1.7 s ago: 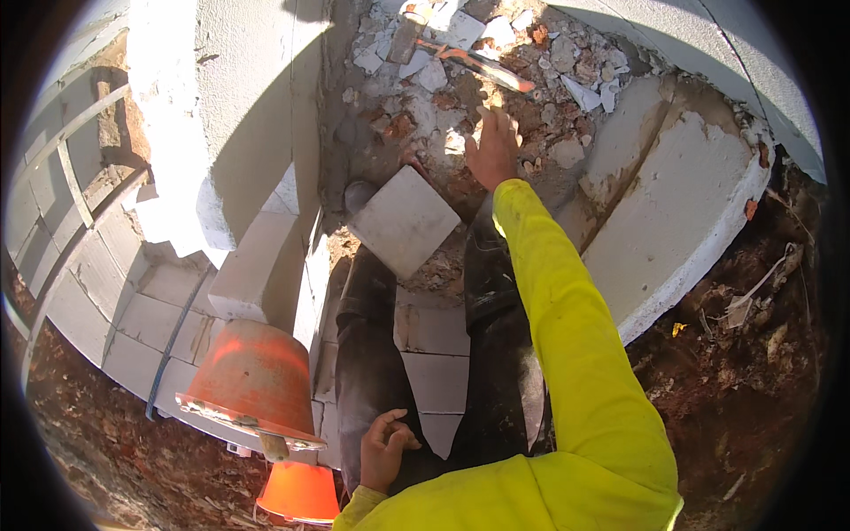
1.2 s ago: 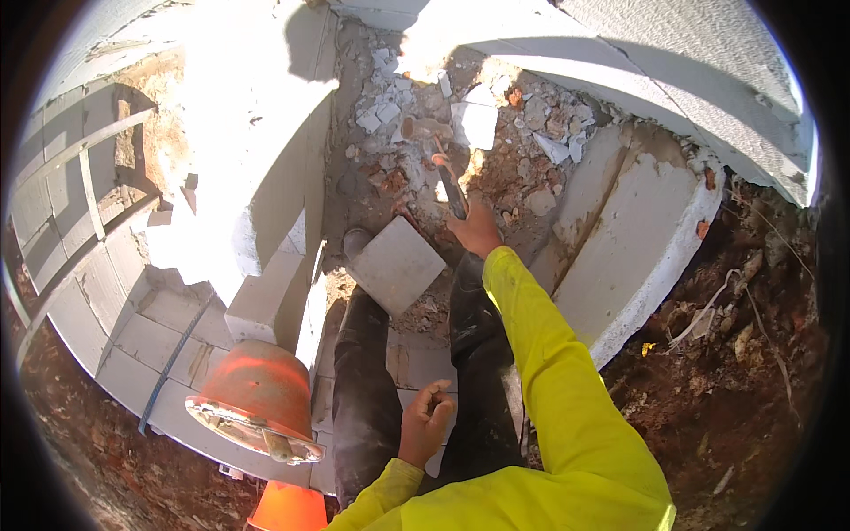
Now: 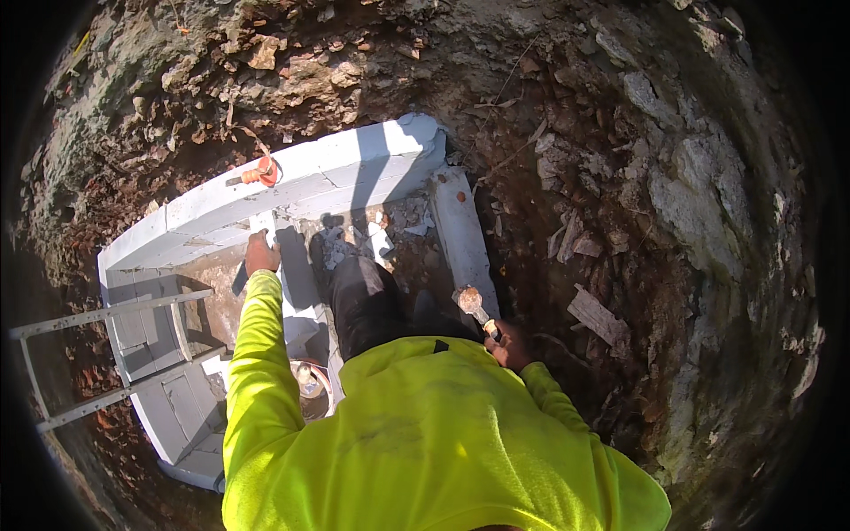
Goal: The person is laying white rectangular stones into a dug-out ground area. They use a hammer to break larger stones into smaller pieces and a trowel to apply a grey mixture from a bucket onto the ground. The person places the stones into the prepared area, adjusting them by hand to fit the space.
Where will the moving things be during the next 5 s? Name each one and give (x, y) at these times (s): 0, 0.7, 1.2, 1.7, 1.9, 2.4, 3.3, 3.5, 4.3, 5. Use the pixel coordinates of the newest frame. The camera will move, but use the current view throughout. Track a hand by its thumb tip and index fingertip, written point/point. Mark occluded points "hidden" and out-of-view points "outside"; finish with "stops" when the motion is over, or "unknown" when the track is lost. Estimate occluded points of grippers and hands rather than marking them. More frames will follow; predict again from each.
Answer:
club hammer with orange and black handle: (481, 316) (457, 328) (401, 338) (412, 333) (400, 316) (439, 280) (457, 308) (436, 224) (410, 329) (437, 205)
chisel with orange hand guard: (259, 174) (260, 153) (298, 193) (445, 186) (459, 171) (465, 178) (461, 173) (466, 175) (456, 170) (467, 152)
left hand: (271, 246)/(261, 231) (253, 179)/(250, 160) (292, 211)/(296, 194) (446, 201)/(462, 192) (452, 187)/(465, 179) (455, 191)/(462, 181) (457, 184)/(471, 177) (463, 183)/(474, 176) (454, 185)/(466, 181) (463, 176)/(476, 168)
right hand: (484, 341)/(486, 323) (441, 354)/(441, 356) (376, 346)/(377, 346) (388, 324)/(393, 325) (379, 301)/(383, 305) (437, 238)/(424, 240) (454, 275)/(440, 272) (425, 215)/(416, 215) (418, 275)/(411, 284) (411, 199)/(412, 204)

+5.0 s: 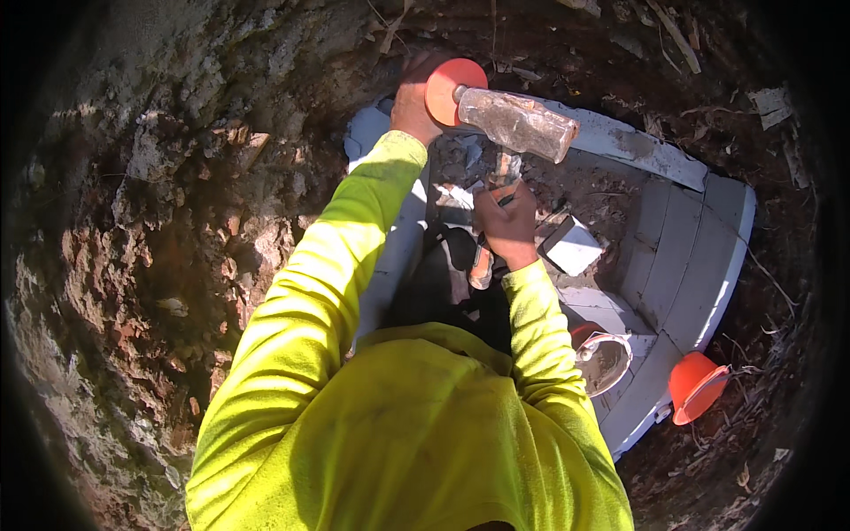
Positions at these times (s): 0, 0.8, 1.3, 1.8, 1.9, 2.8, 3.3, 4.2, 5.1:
club hammer with orange and black handle: (507, 162) (572, 235) (497, 177) (494, 165) (536, 180) (508, 164) (508, 178) (615, 261) (558, 204)
chisel with orange hand guard: (448, 93) (475, 141) (461, 118) (445, 103) (442, 104) (432, 119) (439, 115) (461, 105) (454, 105)
left hand: (472, 108)/(468, 86) (482, 138)/(486, 124) (473, 122)/(477, 107) (462, 109)/(460, 92) (457, 106)/(454, 90) (450, 121)/(451, 107) (451, 119)/(450, 107) (469, 104)/(471, 89) (462, 109)/(464, 91)
right hand: (488, 196)/(495, 197) (534, 248)/(541, 245) (488, 199)/(489, 210) (467, 187)/(468, 199) (504, 196)/(505, 208) (484, 190)/(486, 192) (484, 194)/(487, 199) (556, 201)/(554, 211) (504, 173)/(506, 191)

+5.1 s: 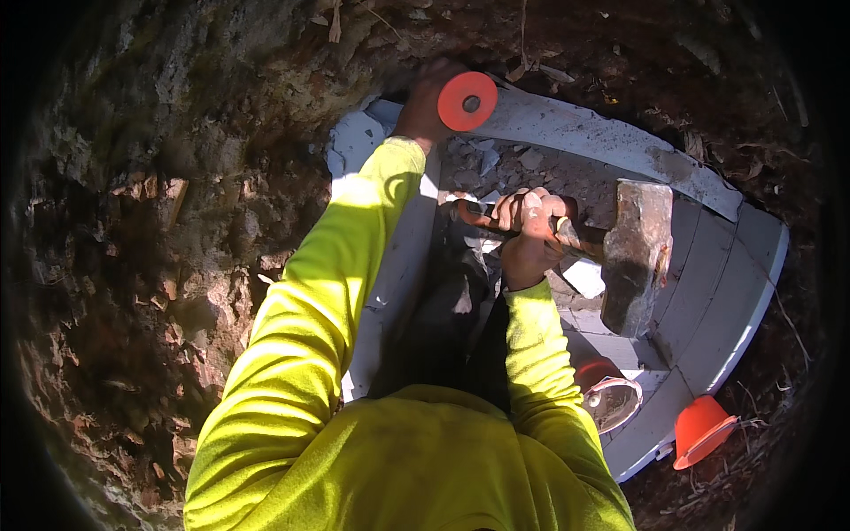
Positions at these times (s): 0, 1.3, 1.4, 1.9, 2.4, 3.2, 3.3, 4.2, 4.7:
club hammer with orange and black handle: (588, 244) (499, 146) (502, 181) (618, 336) (570, 252) (635, 285) (676, 327) (482, 149) (492, 167)
chisel with orange hand guard: (461, 102) (454, 98) (466, 110) (490, 137) (478, 126) (445, 100) (443, 112) (434, 95) (470, 99)
left hand: (471, 107)/(473, 85) (487, 112)/(491, 87) (482, 123)/(488, 103) (515, 149)/(516, 123) (490, 136)/(493, 121) (466, 109)/(461, 91) (459, 113)/(455, 96) (457, 104)/(447, 82) (476, 116)/(477, 93)
right hand: (521, 198)/(523, 221) (490, 186)/(496, 193) (497, 203)/(502, 199) (561, 317)/(570, 320) (521, 258)/(523, 268) (596, 283)/(598, 288) (631, 296)/(629, 304) (480, 185)/(487, 195) (484, 198)/(485, 196)

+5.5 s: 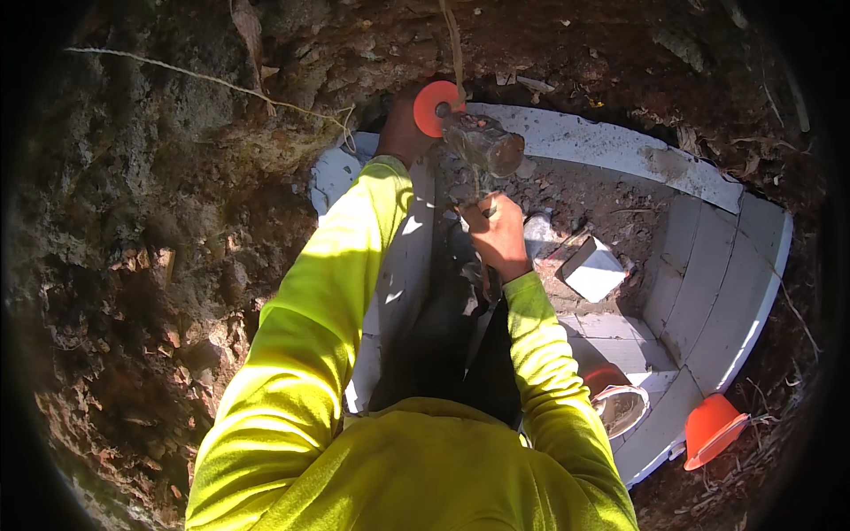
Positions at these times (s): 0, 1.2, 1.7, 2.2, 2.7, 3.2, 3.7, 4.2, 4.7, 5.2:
club hammer with orange and black handle: (478, 170) (525, 201) (605, 263) (475, 171) (482, 170) (524, 181) (584, 236) (494, 278) (350, 277) (369, 268)
chisel with orange hand guard: (433, 110) (460, 104) (448, 120) (437, 129) (426, 116) (451, 112) (494, 194) (444, 301) (363, 323) (365, 314)
left hand: (458, 114)/(452, 94) (467, 109)/(467, 95) (459, 121)/(457, 104) (449, 123)/(446, 109) (444, 110)/(436, 95) (470, 113)/(466, 96) (502, 199)/(502, 178) (467, 314)/(467, 286) (377, 316)/(366, 305) (379, 306)/(364, 297)
right hand: (469, 196)/(476, 200) (501, 225)/(500, 226) (550, 264)/(557, 272) (466, 214)/(466, 221) (464, 206)/(467, 207) (496, 207)/(502, 219) (548, 261)/(551, 269) (451, 330)/(457, 295) (434, 129)/(437, 101) (428, 151)/(422, 136)

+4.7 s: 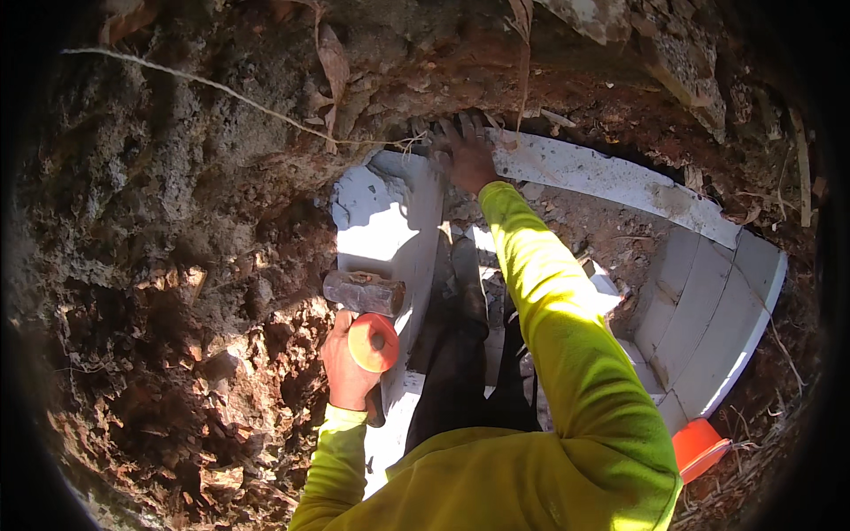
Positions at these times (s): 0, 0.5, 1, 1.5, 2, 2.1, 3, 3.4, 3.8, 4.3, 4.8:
club hammer with orange and black handle: (365, 303) (382, 294) (372, 307) (350, 317) (359, 321) stops
chisel with orange hand guard: (371, 344) (372, 334) (372, 351) (361, 358) (353, 359) (346, 360) (352, 362) stops
white square stone block: (599, 285) (599, 285) (599, 285) (599, 285) (599, 285) (599, 285) (599, 285) (592, 286) (589, 283) (624, 311) (637, 348)
left hand: (384, 338)/(374, 327) (386, 328)/(371, 318) (387, 339)/(372, 329) (377, 349)/(354, 337) (360, 377)/(329, 358) (350, 390)/(328, 372) (433, 345)/(433, 331) (443, 324)/(441, 313) (462, 315)/(460, 305) (508, 299)/(509, 282) (600, 337)/(602, 284)
right hand: (448, 158)/(454, 130) (440, 178)/(435, 162) (398, 298)/(394, 277) (365, 326)/(358, 288) (464, 248)/(474, 219) (444, 209)/(449, 179) (574, 300)/(586, 305) (600, 291)/(606, 302) (578, 292)/(604, 302) (610, 334)/(623, 334) (669, 361)/(655, 338)

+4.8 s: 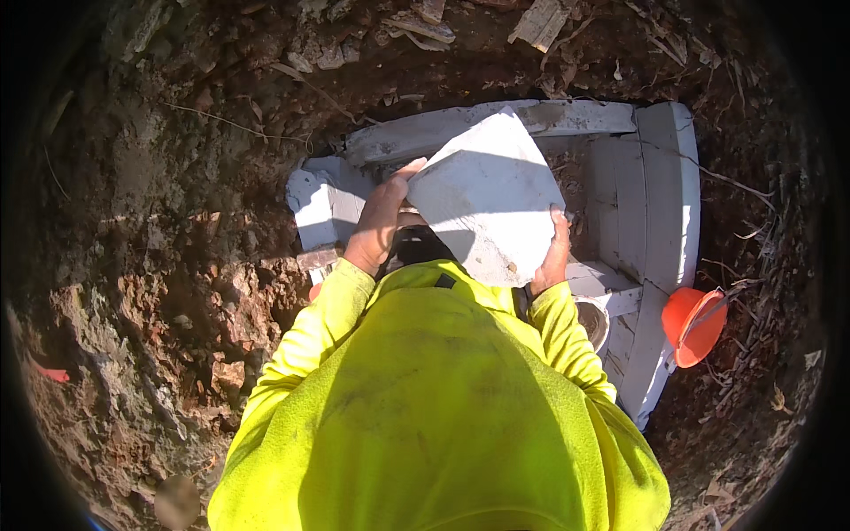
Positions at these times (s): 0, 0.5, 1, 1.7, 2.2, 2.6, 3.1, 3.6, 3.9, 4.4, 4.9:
white square stone block: (489, 199) (477, 186) (463, 165) (362, 140) (365, 144) (383, 137) (377, 140) (374, 141) (379, 141) (385, 130) (381, 133)
left hand: (405, 176)/(424, 164) (413, 187)/(396, 153) (431, 192)/(446, 195) (399, 246)/(408, 242) (360, 151)/(368, 171) (361, 143)/(365, 154) (345, 148)/(360, 155) (350, 168)/(356, 158) (346, 158)/(350, 143) (354, 162)/(364, 150) (370, 136)/(365, 162)
right hand: (553, 213)/(535, 203) (548, 188)/(523, 174) (462, 182)/(507, 104) (370, 162)/(340, 127) (381, 162)/(354, 134) (394, 132)/(402, 115) (392, 126)/(399, 117) (393, 119)/(406, 120) (385, 129)/(400, 120) (387, 118)/(403, 116) (390, 136)/(401, 97)

